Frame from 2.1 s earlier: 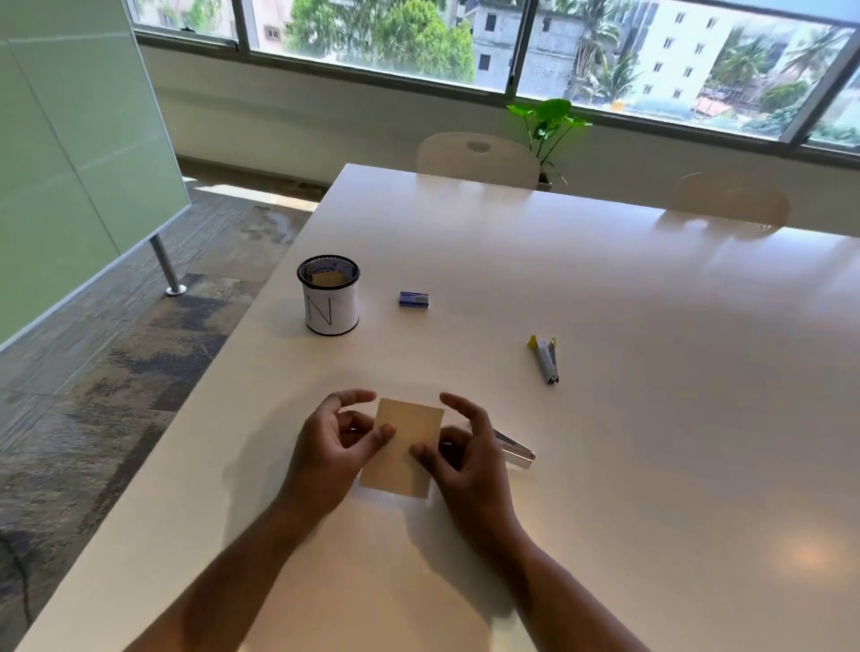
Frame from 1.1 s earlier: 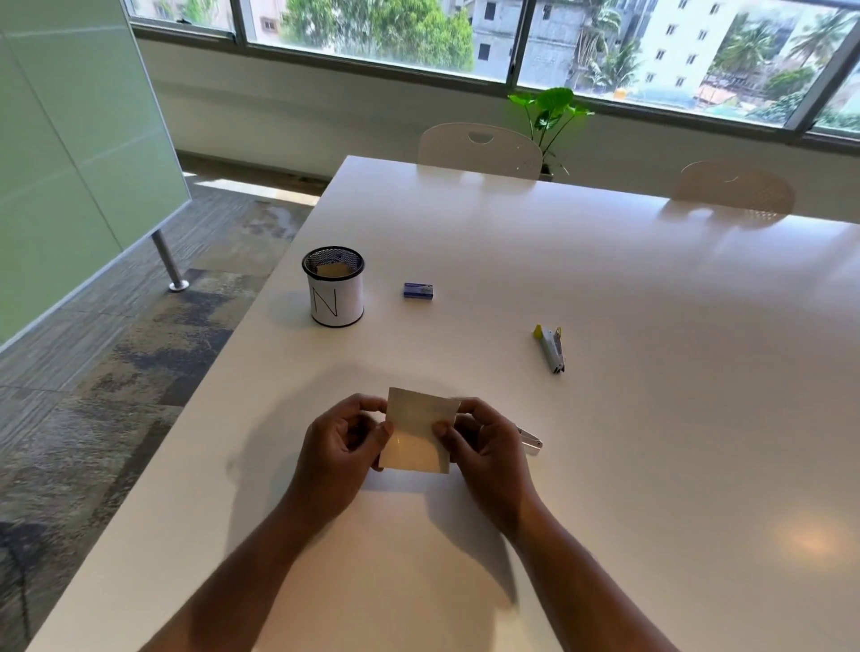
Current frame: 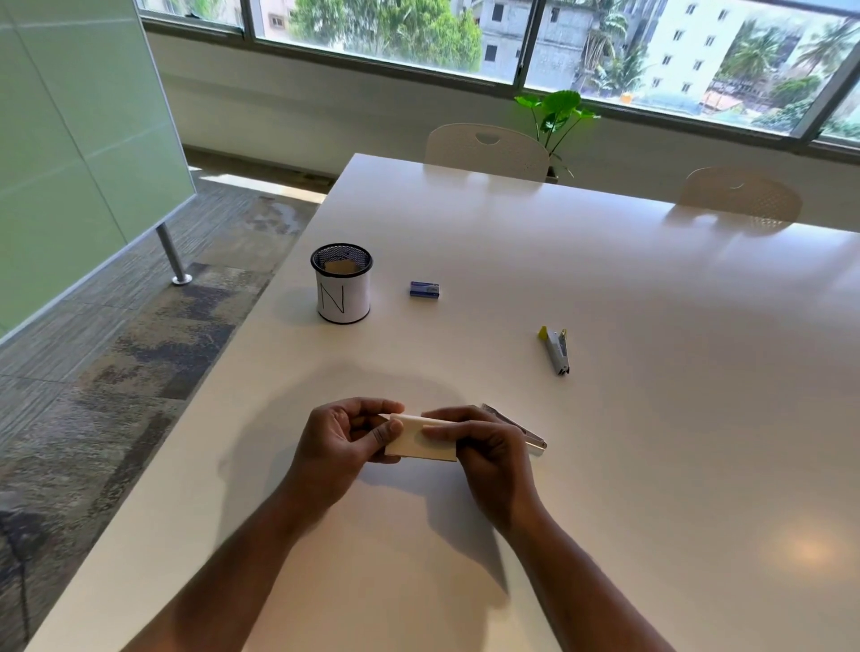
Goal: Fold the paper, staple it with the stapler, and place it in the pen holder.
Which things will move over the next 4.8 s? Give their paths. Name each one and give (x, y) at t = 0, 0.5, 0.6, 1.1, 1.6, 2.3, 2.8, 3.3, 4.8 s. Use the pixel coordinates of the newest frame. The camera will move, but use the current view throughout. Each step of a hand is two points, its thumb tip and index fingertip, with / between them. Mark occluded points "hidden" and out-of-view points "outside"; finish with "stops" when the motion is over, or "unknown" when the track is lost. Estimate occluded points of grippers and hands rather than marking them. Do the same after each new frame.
small brown paper: (421, 438) (422, 437) (422, 438) (420, 436) (420, 436) (423, 452) (428, 461) (421, 457) (425, 427)
silver stapler with white tip: (521, 430) (521, 430) (521, 430) (521, 430) (521, 430) (521, 430) (521, 430) (521, 430) (505, 422)
left hand: (397, 425)/(399, 404) (399, 430)/(397, 402) (399, 430)/(397, 402) (400, 430)/(397, 404) (401, 428)/(397, 401) (410, 441)/(410, 401) (420, 450)/(419, 422) (409, 431)/(402, 436) (410, 406)/(412, 420)
right hand: (443, 439)/(428, 430) (468, 431)/(432, 426) (460, 423)/(434, 413) (434, 434)/(432, 410) (433, 436)/(434, 409) (429, 425)/(423, 411) (426, 432)/(423, 436) (431, 421)/(433, 433) (475, 436)/(498, 394)

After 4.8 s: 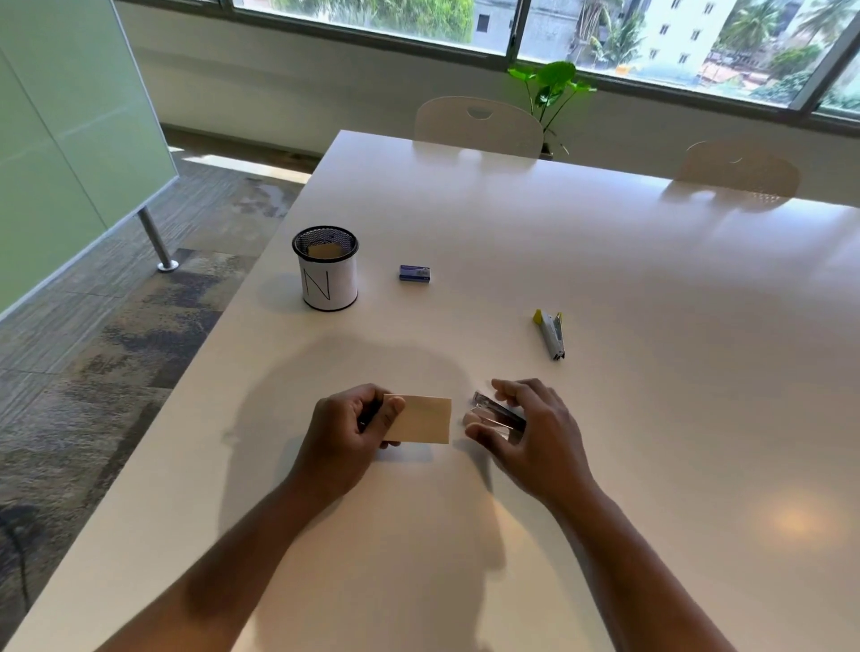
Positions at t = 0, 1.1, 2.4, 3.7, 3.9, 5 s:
small brown paper: (415, 419) (427, 426) (425, 450) (413, 426) (409, 428) (420, 449)
silver stapler with white tip: (497, 417) (467, 426) (460, 455) (462, 426) (461, 425) (458, 455)
left hand: (399, 397)/(401, 412) (408, 404)/(411, 414) (426, 425)/(417, 436) (408, 418)/(401, 402) (406, 413)/(398, 402) (423, 432)/(428, 419)
right hand: (468, 426)/(492, 382) (449, 428)/(444, 405) (434, 443)/(434, 439) (448, 421)/(445, 412) (451, 419)/(447, 411) (429, 446)/(433, 444)

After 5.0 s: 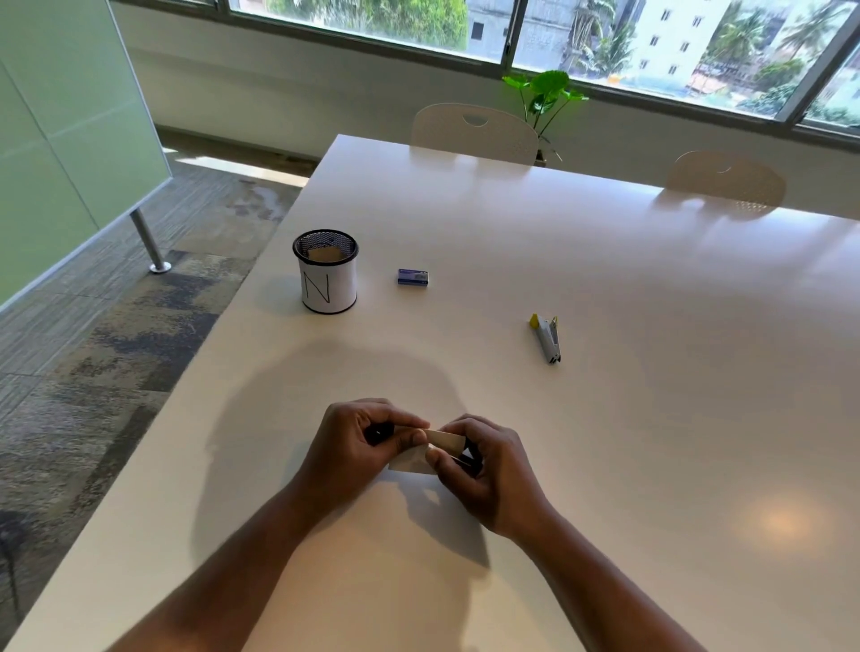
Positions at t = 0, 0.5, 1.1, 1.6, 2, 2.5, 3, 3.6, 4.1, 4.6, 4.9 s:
small brown paper: (421, 450) (413, 432) (398, 416) (392, 409) (397, 410) (424, 422) (422, 394) (420, 398) stops
silver stapler with white tip: (460, 456) (460, 429) (489, 395) (507, 326) (503, 324) (507, 333) stops
left hand: (424, 433)/(428, 420) (407, 423)/(406, 410) (384, 413)/(403, 408) (390, 412)/(388, 399) (397, 408)/(394, 384) (413, 410)/(416, 405) (406, 405)/(393, 374) (404, 404)/(386, 386) (411, 407)/(394, 383) stops
right hand: (430, 447)/(433, 445) (456, 417)/(445, 419) (470, 387)/(476, 380) (497, 319)/(518, 352) (494, 319)/(519, 321) (436, 409)/(434, 382) (432, 408)/(441, 380) (434, 405)/(437, 386) (424, 413)/(436, 378) stops

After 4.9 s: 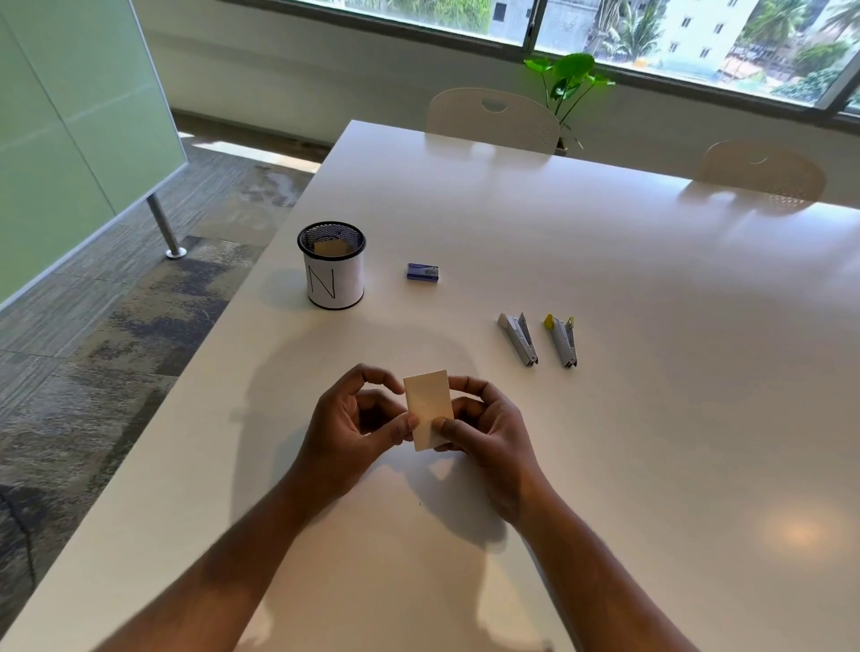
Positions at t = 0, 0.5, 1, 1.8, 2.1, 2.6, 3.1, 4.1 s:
small brown paper: (429, 409) (430, 419) (429, 424) (422, 399) (429, 383) (378, 272) (333, 242) (330, 246)
left hand: (416, 417)/(400, 388) (407, 407)/(395, 386) (410, 419)/(413, 382) (394, 403)/(386, 394) (397, 402)/(395, 405) (352, 364)/(341, 327) (349, 362)/(342, 320) (350, 363)/(344, 320)
right hand: (434, 417)/(444, 380) (436, 417)/(434, 412) (432, 422)/(440, 399) (429, 419)/(434, 401) (456, 394)/(454, 376) (415, 268)/(407, 257) (362, 222)/(345, 221) (361, 238)/(350, 229)

